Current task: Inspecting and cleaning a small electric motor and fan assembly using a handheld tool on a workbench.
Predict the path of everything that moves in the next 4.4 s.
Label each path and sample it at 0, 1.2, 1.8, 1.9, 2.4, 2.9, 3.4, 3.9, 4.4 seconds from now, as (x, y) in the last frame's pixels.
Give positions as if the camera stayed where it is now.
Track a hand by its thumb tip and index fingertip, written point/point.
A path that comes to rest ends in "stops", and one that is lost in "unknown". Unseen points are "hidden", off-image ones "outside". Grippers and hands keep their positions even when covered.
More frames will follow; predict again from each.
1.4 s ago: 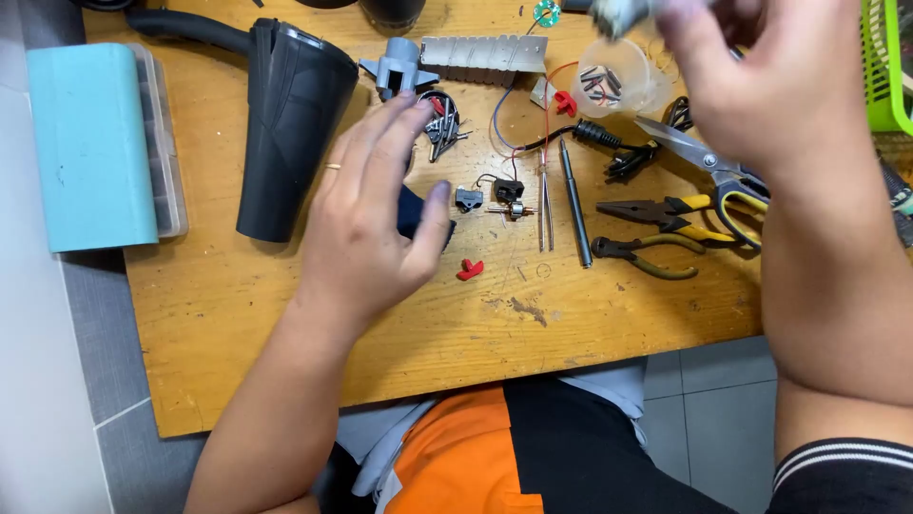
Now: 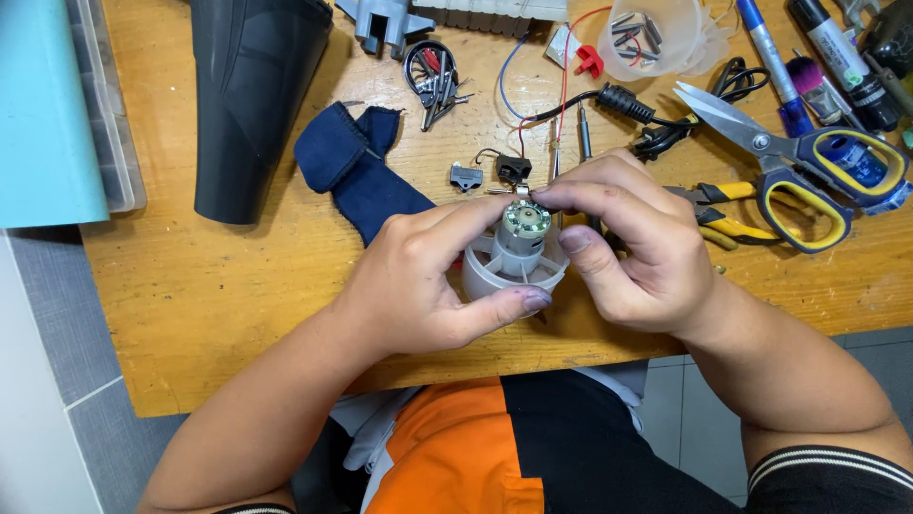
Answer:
small motor in translucent fan housing: (516, 254) (517, 244) (463, 211) (393, 164) (370, 162) (462, 204) (479, 219) (507, 231) (512, 229)
gray precision screwdriver: (588, 164) (588, 164) (588, 164) (588, 164) (588, 164) (603, 197) (593, 228) (702, 211) (716, 262)
left hand: (538, 301)/(523, 205) (560, 288)/(511, 188) (512, 274)/(456, 146) (403, 202)/(389, 107) (380, 183)/(370, 100) (517, 255)/(471, 160) (529, 271)/(489, 178) (529, 272)/(517, 200) (538, 283)/(521, 192)
right hand: (568, 232)/(542, 197) (539, 280)/(551, 200) (678, 170)/(701, 77) (665, 124)/(670, 74) (590, 164)/(616, 121) (596, 185)/(595, 138) (585, 233)/(567, 196) (672, 178)/(634, 151) (631, 282)/(617, 248)

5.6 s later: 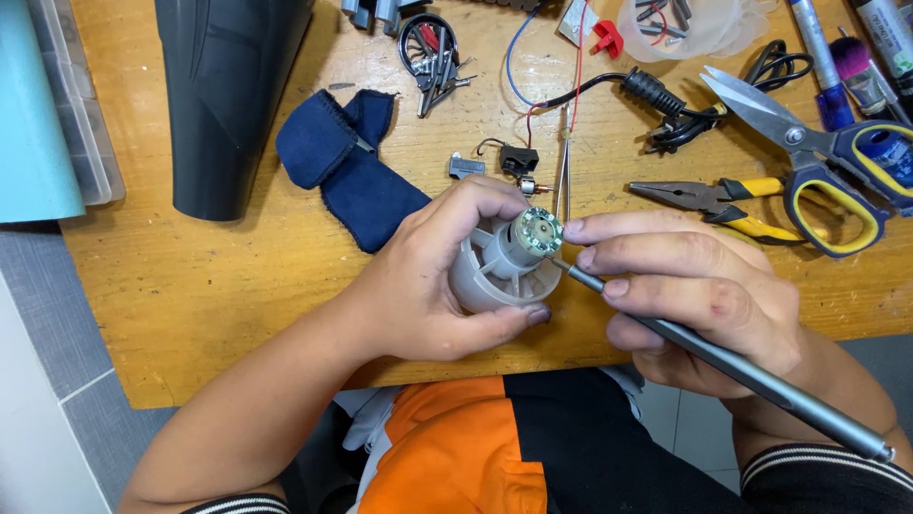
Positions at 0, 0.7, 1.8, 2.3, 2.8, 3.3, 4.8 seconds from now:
small motor in translucent fan housing: (509, 257) (500, 276) (464, 258) (463, 266) (465, 272) (481, 240) (412, 166)
gray precision screwdriver: (720, 360) (719, 220) (712, 420) outside outside (601, 485) (570, 256)
left hand: (540, 316)/(526, 221) (526, 330)/(512, 256) (444, 176)/(512, 190) (457, 187)/(524, 203) (460, 191)/(531, 207) (451, 220)/(523, 149) (454, 211)/(396, 85)
right hand: (612, 326)/(617, 293) (616, 249)/(599, 243) (661, 498)/(575, 357) outside outside outside/(586, 494) (557, 266)/(540, 230)

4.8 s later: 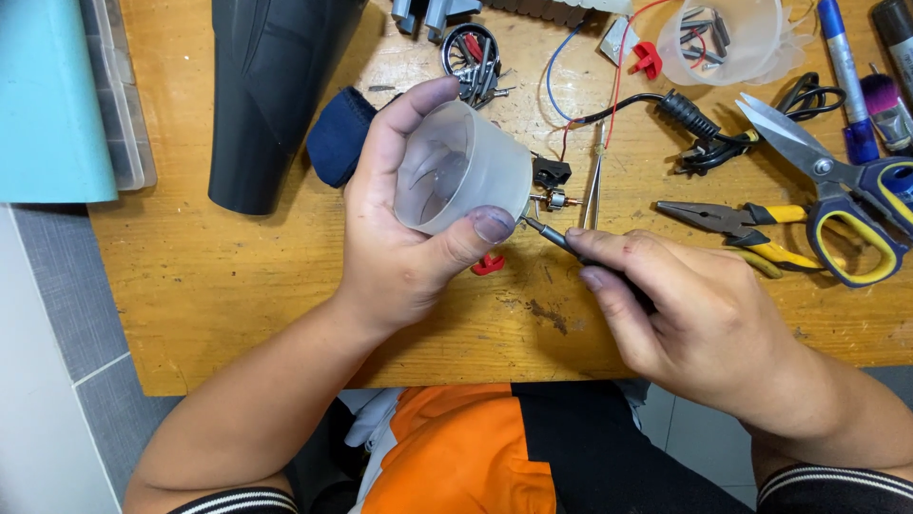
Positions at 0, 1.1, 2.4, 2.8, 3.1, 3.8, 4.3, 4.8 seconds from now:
small motor in translucent fan housing: (464, 171) (452, 166) (475, 169) (487, 178) (489, 175) (551, 182) (541, 224) (522, 210)
gray precision screwdriver: (616, 271) (617, 274) (640, 266) (618, 270) (616, 270) (686, 221) (713, 178) (658, 233)
left hand: (505, 219)/(452, 90) (477, 195)/(440, 87) (393, 102)/(524, 124) (418, 123)/(516, 127) (414, 120)/(519, 126) (490, 184)/(516, 141) (574, 284)/(518, 161) (547, 244)/(513, 158)
right hand: (592, 279)/(578, 242) (583, 268)/(576, 247) (627, 279)/(607, 243) (606, 277)/(587, 237) (612, 271)/(589, 236) (578, 244)/(649, 245) (629, 203)/(675, 213) (640, 237)/(654, 212)

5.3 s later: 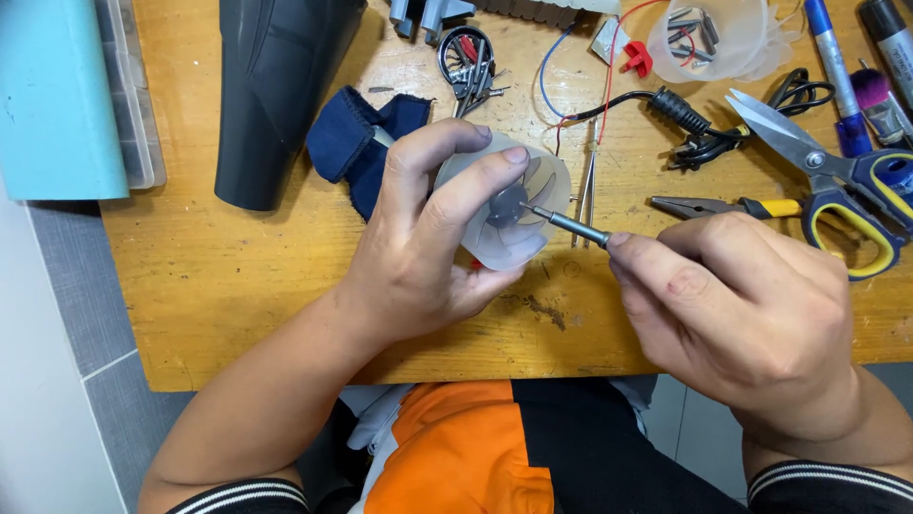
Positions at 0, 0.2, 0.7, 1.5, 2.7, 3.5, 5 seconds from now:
small motor in translucent fan housing: (505, 201) (506, 203) (499, 217) (461, 152) (505, 201) (507, 218) (482, 239)
gray precision screwdriver: (635, 253) (635, 261) (637, 257) (646, 247) (629, 274) (635, 284) (617, 307)
left hand: (543, 231)/(512, 155) (543, 228)/(515, 156) (522, 207)/(555, 175) (389, 125)/(469, 99) (471, 167)/(477, 232) (499, 175)/(490, 249) (489, 198)/(504, 238)
right hand: (621, 258)/(616, 240) (619, 268)/(607, 245) (610, 247)/(609, 241) (631, 246)/(639, 218) (605, 273)/(593, 241) (628, 271)/(600, 254) (619, 314)/(561, 280)

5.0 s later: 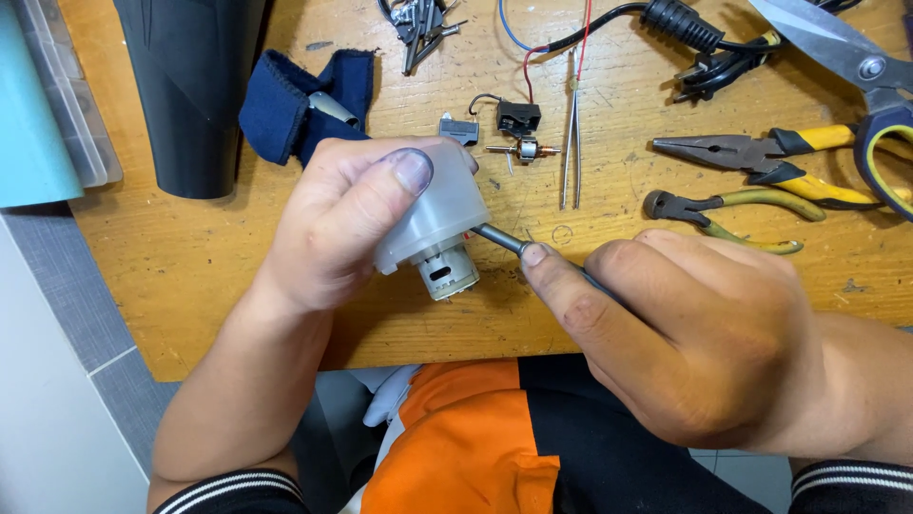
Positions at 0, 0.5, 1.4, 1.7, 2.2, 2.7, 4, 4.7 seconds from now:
small motor in translucent fan housing: (431, 211) (430, 209) (430, 208) (432, 204) (464, 193) (455, 192) (430, 196) (407, 205)
gray precision screwdriver: (592, 283) (587, 278) (584, 274) (591, 267) (652, 234) (622, 240) (583, 244) (558, 277)
left hand: (425, 162)/(464, 206) (422, 158)/(464, 209) (425, 158)/(456, 218) (427, 141)/(422, 219) (415, 127)/(513, 128) (429, 134)/(497, 139) (418, 139)/(478, 150) (370, 125)/(487, 154)
right hand: (592, 292)/(528, 252) (573, 281)/(526, 251) (565, 268)/(528, 249) (581, 263)/(540, 242) (603, 244)/(588, 214) (574, 240)/(558, 212) (538, 236)/(539, 227) (563, 299)/(510, 245)

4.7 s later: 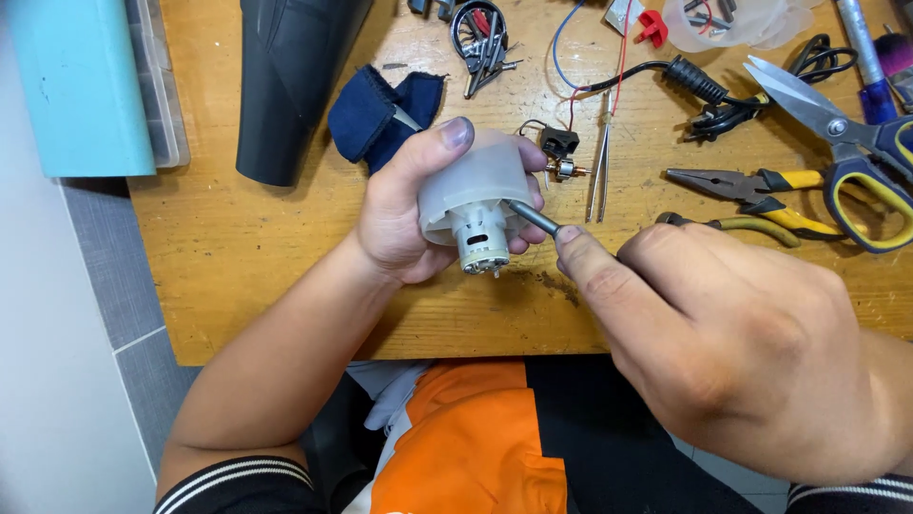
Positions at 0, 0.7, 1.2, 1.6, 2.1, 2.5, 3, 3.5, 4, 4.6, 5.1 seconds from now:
small motor in translucent fan housing: (475, 200) (460, 192) (476, 201) (480, 195) (484, 198) (481, 194) (483, 191) (481, 189) (479, 186) stops
gray precision screwdriver: (606, 263) (596, 273) (609, 267) (622, 243) (623, 244) (612, 241) (608, 238) (607, 232) (604, 237) (597, 234) (596, 228)
left hand: (461, 130)/(541, 165) (432, 113)/(538, 166) (465, 150)/(534, 166) (477, 149)/(533, 154) (482, 157)/(531, 154) (481, 152)/(527, 154) (484, 148)/(524, 153) (485, 147)/(523, 151) (484, 145)/(519, 154) (482, 139)/(517, 150) (480, 135)/(514, 146)
right hand: (609, 282)/(567, 236) (594, 267)/(559, 241) (632, 280)/(572, 241) (610, 244)/(578, 226) (596, 241)/(579, 221) (585, 236)/(570, 223) (578, 229)/(573, 221) (567, 229)/(567, 216) (586, 223)/(562, 214) (585, 218)/(561, 212) (556, 215)/(558, 206)

